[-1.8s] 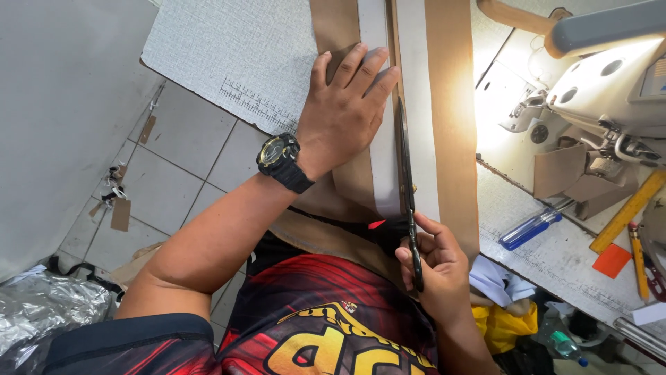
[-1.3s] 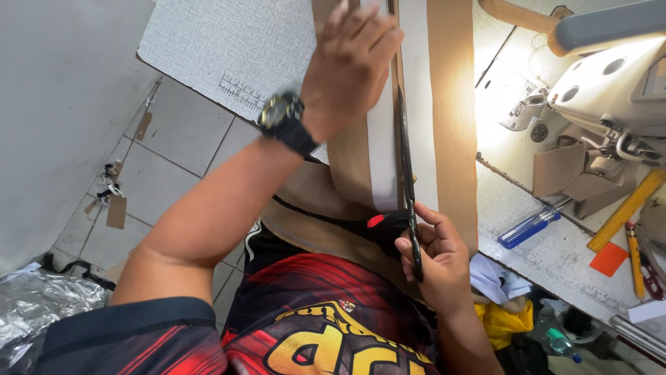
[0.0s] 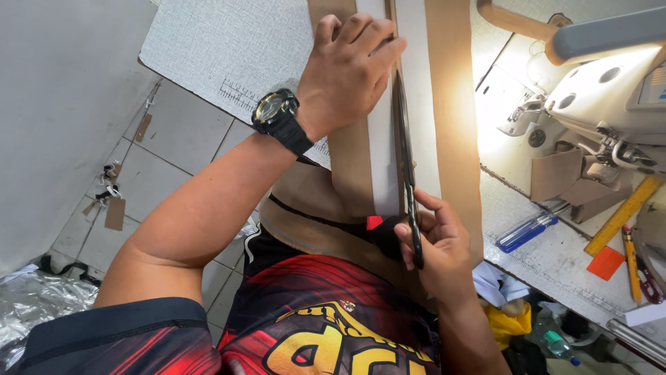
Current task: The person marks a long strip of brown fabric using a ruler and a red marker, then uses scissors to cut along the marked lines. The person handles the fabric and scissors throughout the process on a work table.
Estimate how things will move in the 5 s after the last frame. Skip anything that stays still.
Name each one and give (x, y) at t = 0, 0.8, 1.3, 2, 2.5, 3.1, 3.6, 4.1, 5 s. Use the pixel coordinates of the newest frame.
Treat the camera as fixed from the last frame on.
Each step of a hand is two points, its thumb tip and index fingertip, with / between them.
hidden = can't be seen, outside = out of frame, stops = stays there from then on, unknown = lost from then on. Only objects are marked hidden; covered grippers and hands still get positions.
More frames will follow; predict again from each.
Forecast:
large black scissors: (407, 170) (410, 176) (409, 161) (408, 136) (406, 125) (403, 97) (400, 79) (404, 66) outside
brown fabric strip with white band: (364, 133) (363, 119) (364, 117) (361, 115) (360, 113) (360, 114) (360, 117) (361, 116) (281, 63)
brown fabric strip with white band: (443, 125) (443, 125) (443, 125) (443, 125) (443, 125) (443, 125) (443, 125) (443, 125) (492, 35)
left hand: (386, 56)/(401, 45) (384, 41)/(402, 21) (383, 39)/(400, 21) (384, 41)/(401, 6) (381, 44)/outside (380, 46)/outside (379, 48)/outside (378, 46)/(387, 4) (308, 0)/outside
right hand: (401, 227)/(414, 193) (407, 237)/(418, 202) (404, 222)/(416, 189) (402, 193)/(415, 161) (400, 183)/(413, 151) (395, 151)/(409, 122) (394, 133)/(408, 106) (395, 120)/(410, 93) (403, 70)/(429, 16)

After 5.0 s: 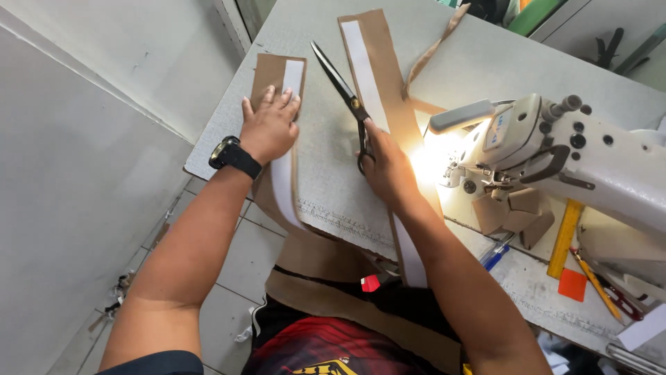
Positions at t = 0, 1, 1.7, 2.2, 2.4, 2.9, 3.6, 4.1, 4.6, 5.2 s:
large black scissors: (354, 104) (369, 166) (369, 267) (359, 246) (359, 244) (358, 237) (355, 231) (367, 231) (386, 246) (385, 289)
brown fabric strip with white band: (278, 161) (251, 80) (284, 181) (282, 186) (281, 187) (288, 191) (291, 197) (289, 166) (278, 148) (280, 165)
brown fabric strip with white band: (395, 125) (408, 174) stops
left hand: (293, 123)/(298, 100) (264, 98)/(280, 71) (296, 205)/(303, 196) (296, 208)/(302, 200) (297, 207)/(302, 199) (299, 212)/(306, 204) (301, 220)/(307, 211) (305, 202)/(305, 169) (290, 114)/(287, 116) unknown
right hand: (360, 155)/(367, 122) (384, 223)/(379, 187) (386, 325)/(382, 291) (365, 293)/(367, 262) (366, 294)/(369, 262) (364, 286)/(367, 256) (361, 280)/(365, 251) (373, 282)/(377, 250) (387, 301)/(396, 264) (406, 353)/(399, 307)

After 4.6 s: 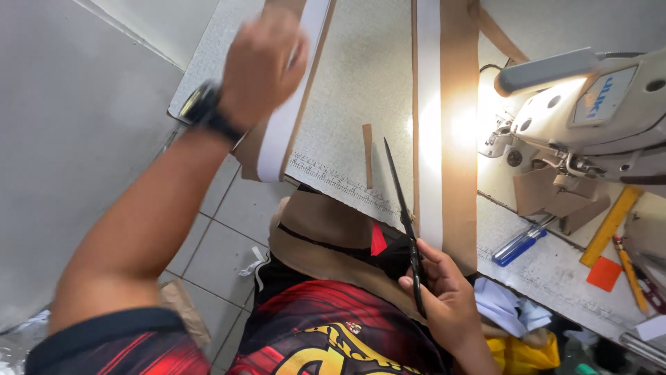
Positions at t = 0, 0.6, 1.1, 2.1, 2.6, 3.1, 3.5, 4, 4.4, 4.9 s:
large black scissors: (407, 220) (402, 267) (410, 249) (395, 218) (396, 209) (394, 202) (395, 205) (398, 208) (439, 237) (443, 209)
brown fabric strip with white band: (286, 94) (289, 116) (290, 132) (298, 140) (307, 149) (310, 157) (312, 158) (303, 85) (319, 87) (203, 59)
right hand: (403, 281)/(416, 241) (418, 338)/(415, 288) (416, 307)/(420, 265) (392, 276)/(402, 241) (392, 266)/(402, 232) (392, 260)/(401, 226) (392, 261)/(401, 226) (397, 268)/(406, 232) (430, 305)/(447, 263) (430, 266)/(451, 230)

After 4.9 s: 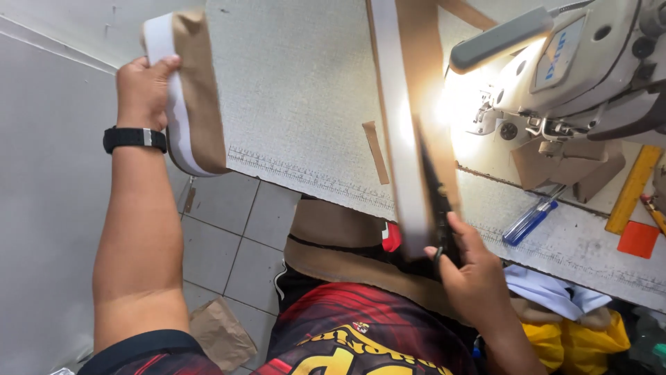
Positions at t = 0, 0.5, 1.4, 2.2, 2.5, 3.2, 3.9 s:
large black scissors: (437, 195) (417, 190) (406, 182) (407, 184) (426, 241) (410, 211) (407, 196)
brown fabric strip with white band: (189, 94) (325, 116) (327, 109) (305, 83) (292, 97) (308, 104) (314, 104)
brown fabric strip with white band: (414, 120) (368, 147) (240, 124) (234, 125) (295, 138) (305, 147) (308, 151)
left hand: (177, 52)/(175, 58) (346, 72)/(366, 55) (327, 144)/(347, 108) (310, 111)/(306, 80) (289, 135)/(273, 95) (290, 145)/(267, 110) (292, 150)/(270, 113)
right hand: (431, 254)/(449, 215) (407, 259)/(426, 217) (414, 248)/(418, 207) (410, 248)/(419, 209) (426, 302)/(435, 260) (409, 268)/(417, 234) (405, 252)/(413, 220)

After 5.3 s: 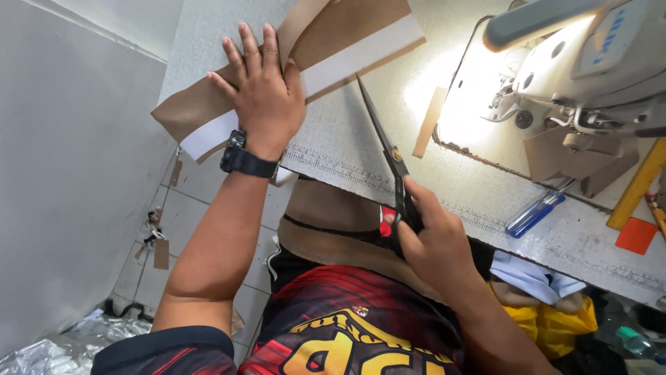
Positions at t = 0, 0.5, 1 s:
large black scissors: (394, 156) (408, 38) (421, 103)
brown fabric strip with white band: (295, 26) (266, 129) (328, 122)
brown fabric strip with white band: (307, 68) (300, 23) (383, 77)
left hand: (289, 61)/(265, 25) (231, 106)/(252, 98) outside
right hand: (396, 220)/(407, 180) (412, 110)/(419, 67) (414, 183)/(431, 134)

